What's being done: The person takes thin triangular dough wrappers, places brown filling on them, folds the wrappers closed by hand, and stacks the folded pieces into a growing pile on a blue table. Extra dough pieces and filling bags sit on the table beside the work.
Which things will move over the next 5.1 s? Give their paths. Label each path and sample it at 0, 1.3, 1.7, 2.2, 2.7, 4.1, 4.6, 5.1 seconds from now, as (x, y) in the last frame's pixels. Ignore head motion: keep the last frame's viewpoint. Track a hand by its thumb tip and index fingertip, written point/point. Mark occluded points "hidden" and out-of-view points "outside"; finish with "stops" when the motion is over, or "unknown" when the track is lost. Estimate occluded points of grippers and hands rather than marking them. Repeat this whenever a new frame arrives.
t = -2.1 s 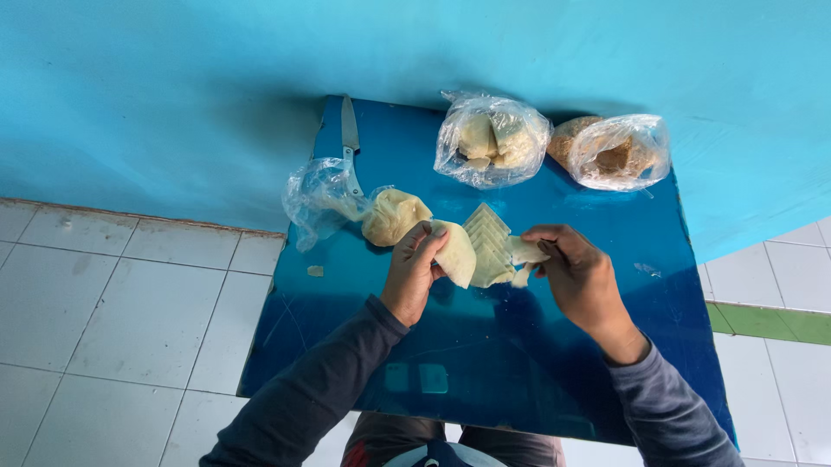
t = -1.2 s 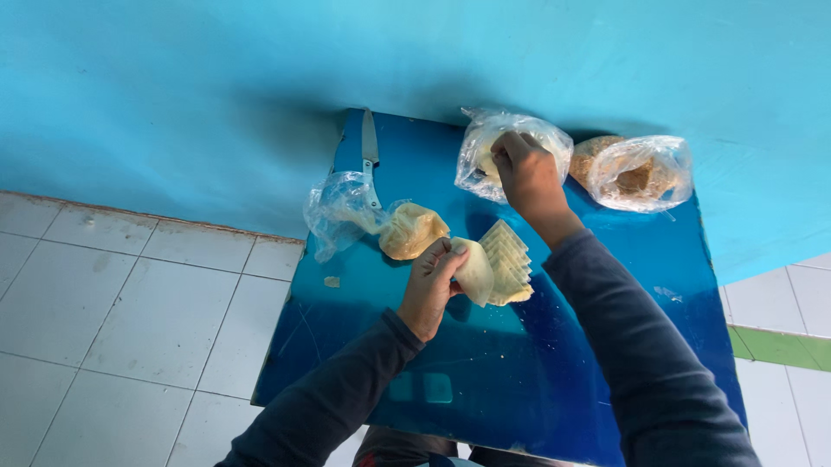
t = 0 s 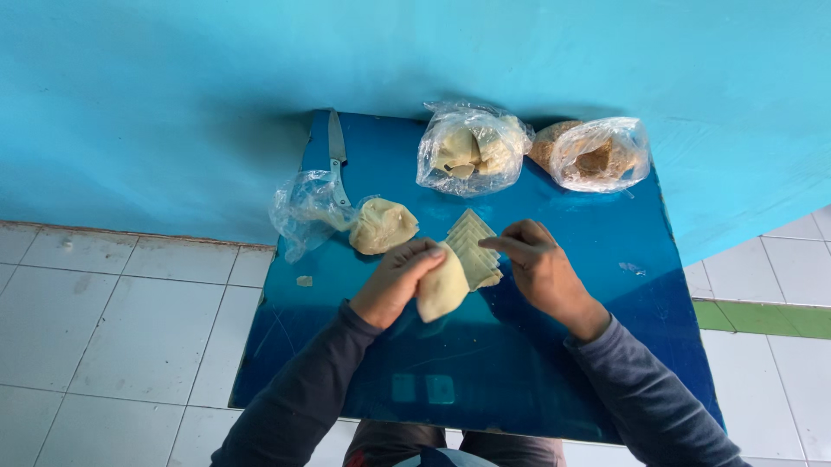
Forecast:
stack of thin dough wrappers: (441, 285) (459, 270) (460, 271) (455, 268) (450, 268) (429, 250) (436, 255) (464, 269)
thin dough wrapper: hidden hidden hidden hidden (502, 241) (469, 284) (467, 295) (467, 295)
left hand: (437, 252)/(443, 263) (460, 274)/(461, 265) (453, 273)/(456, 270) (461, 278)/(457, 270) (441, 257)/(437, 255) (420, 241)/(417, 241) (428, 247)/(426, 247) (448, 267)/(466, 274)
right hand: (512, 253)/(484, 242) (473, 284)/(468, 270) (478, 282)/(473, 271) (470, 294)/(469, 270) (521, 238)/(512, 231) (468, 317)/(458, 294) (465, 313)/(463, 296) (468, 290)/(476, 263)

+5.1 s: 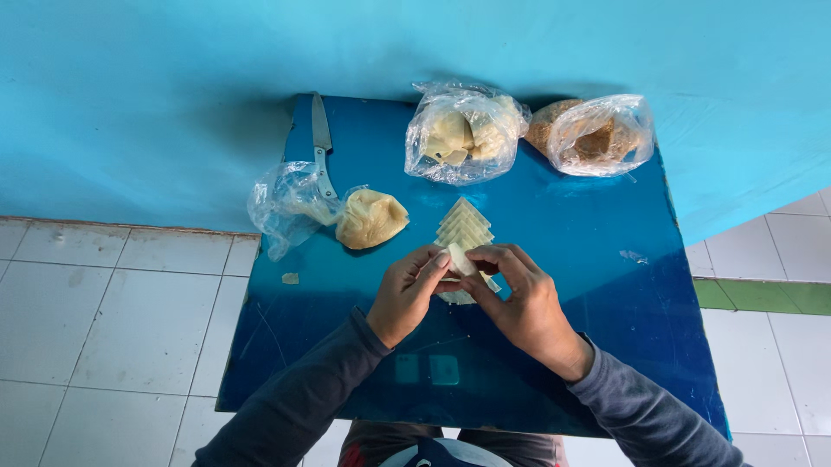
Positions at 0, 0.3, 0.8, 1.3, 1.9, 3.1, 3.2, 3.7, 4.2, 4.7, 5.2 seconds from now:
stack of thin dough wrappers: (458, 261) (453, 263) (450, 264) (456, 269) (416, 235) (433, 247) (443, 256) (460, 281) (424, 247) (431, 250) (436, 254)
thin dough wrapper: hidden hidden hidden (475, 272) (523, 237) (461, 297) (461, 297) (461, 297) (461, 297) hidden hidden
thin dough wrapper: hidden hidden hidden hidden hidden hidden hidden hidden (480, 270) (465, 290) (505, 244)
left hand: (441, 258)/(460, 265) (455, 272)/(454, 265) (459, 276)/(458, 268) (454, 272)/(456, 268) (406, 232)/(408, 232) (430, 244)/(430, 243) (448, 263)/(450, 260) (463, 285)/(455, 283) (423, 239)/(421, 241) (433, 245)/(432, 245) (438, 249)/(437, 249)
right hand: (463, 283)/(470, 255) (473, 278)/(469, 262) (477, 280)/(468, 272) (485, 267)/(476, 259) (525, 236)/(525, 229) (468, 303)/(469, 281) (479, 286)/(487, 262) (473, 294)/(466, 273) (492, 266)/(490, 254) (470, 324)/(459, 299) (518, 249)/(521, 237)

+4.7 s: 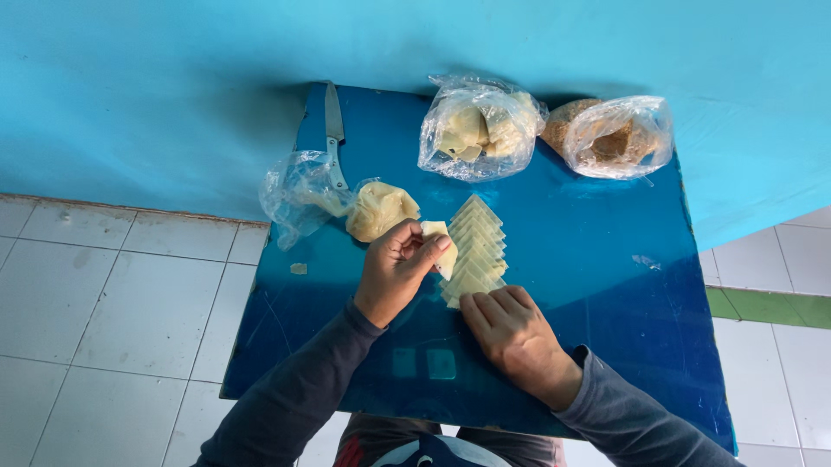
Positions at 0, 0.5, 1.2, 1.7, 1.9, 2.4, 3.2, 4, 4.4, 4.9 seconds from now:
stack of thin dough wrappers: (440, 246) (445, 251) (445, 246) (446, 247) (455, 251) (477, 267) (440, 245) stops
thin dough wrapper: (473, 288) (516, 243) (474, 287) (473, 290) (471, 301) (471, 301) (471, 301) hidden hidden hidden
thin dough wrapper: hidden hidden hidden hidden hidden hidden (523, 245) (482, 276) (469, 296) (465, 305)
left hand: (443, 241)/(441, 241) (448, 246)/(446, 245) (448, 242)/(448, 240) (446, 245)/(448, 241) (448, 246)/(456, 246) (470, 281)/(475, 263) (431, 232)/(435, 236) (428, 230)/(430, 233) (434, 232)/(437, 235) (435, 238)/(438, 240)
right hand: (476, 322)/(466, 296) (528, 249)/(532, 237) (474, 321)/(464, 292) (464, 321)/(460, 295) (480, 291)/(489, 277) (479, 291)/(488, 269) (540, 240)/(530, 232) (490, 303)/(478, 277) (480, 332)/(463, 304) (472, 338)/(457, 313)

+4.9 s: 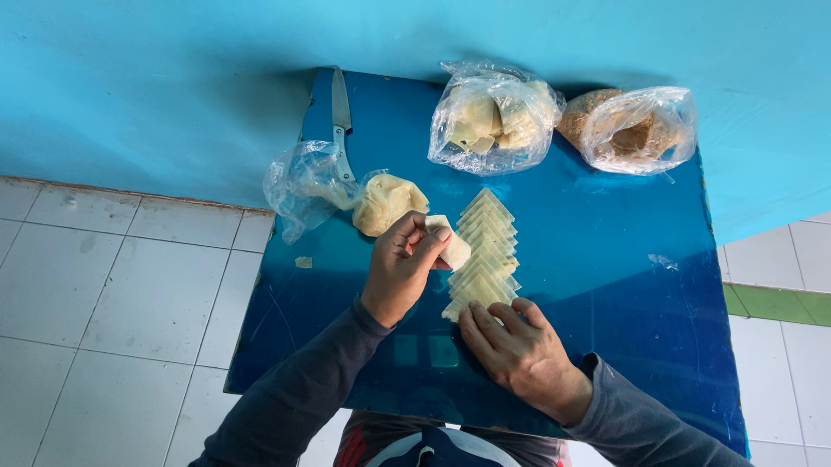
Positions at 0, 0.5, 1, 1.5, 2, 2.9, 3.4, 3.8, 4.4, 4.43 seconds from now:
stack of thin dough wrappers: (448, 241) (467, 248) (492, 267) (491, 289) (476, 313) (484, 315) hidden hidden hidden hidden
left hand: (443, 233)/(446, 235) (454, 244)/(466, 243) (477, 269)/(489, 267) (442, 225)/(456, 236) (458, 241)/(463, 250) (430, 236)/(419, 167) (420, 197)/(410, 169) (415, 196)/(406, 172) stops
right hand: (479, 335)/(464, 309) (526, 273)/(529, 254) (499, 280)/(504, 262) (497, 319)/(488, 295) (485, 345)/(472, 310) (467, 208)/(448, 192) (441, 195)/(421, 175) (441, 195)/(420, 176) (449, 205)/(426, 182) (449, 205)/(426, 183)

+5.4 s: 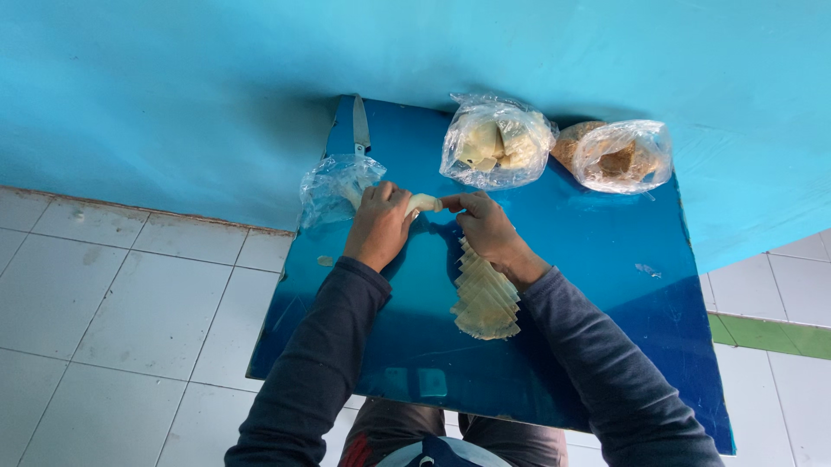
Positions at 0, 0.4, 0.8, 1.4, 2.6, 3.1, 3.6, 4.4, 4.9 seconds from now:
left hand: (424, 204)/(414, 184) (429, 216)/(416, 177) (468, 314)/(455, 231) (476, 325)/(465, 257) (472, 328)/(464, 260) (477, 328)/(466, 258) (475, 302)/(467, 265) (470, 289)/(466, 264) (471, 287)/(459, 273)
right hand: (455, 211)/(433, 194) (477, 243)/(452, 235) (524, 298)/(499, 286) (507, 328)/(483, 293) (519, 294)/(475, 279) (520, 270)/(480, 247) (537, 240)/(503, 217) (503, 259)/(493, 223) (497, 243)/(483, 215)

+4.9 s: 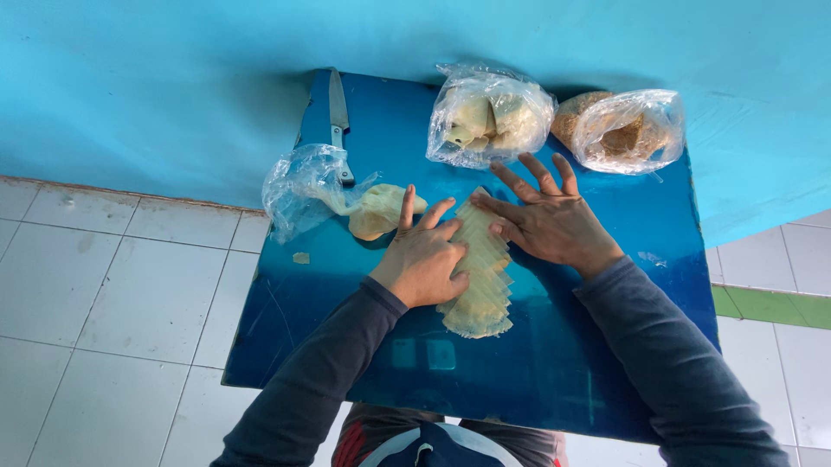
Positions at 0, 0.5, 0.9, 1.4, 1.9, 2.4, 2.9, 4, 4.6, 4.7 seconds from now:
small clear plastic spoon: hidden hidden hidden hidden hidden hidden (642, 147) (628, 183) (497, 313) (495, 315)
left hand: (464, 276)/(452, 261) (470, 272)/(454, 255) (471, 273)/(455, 256) (472, 271)/(456, 256) (466, 265)/(453, 253) (470, 244)/(456, 241) (463, 254)/(453, 241) (454, 319)/(445, 312) (447, 319)/(441, 310) (447, 319)/(442, 308)
right hand: (491, 229)/(476, 199) (495, 207)/(485, 181) (492, 197)/(471, 186) (492, 222)/(482, 195) (507, 246)/(492, 222) (644, 162)/(661, 145) (647, 148)/(651, 140) (660, 199)/(660, 188) (534, 325)/(531, 315) (530, 327)/(527, 318)

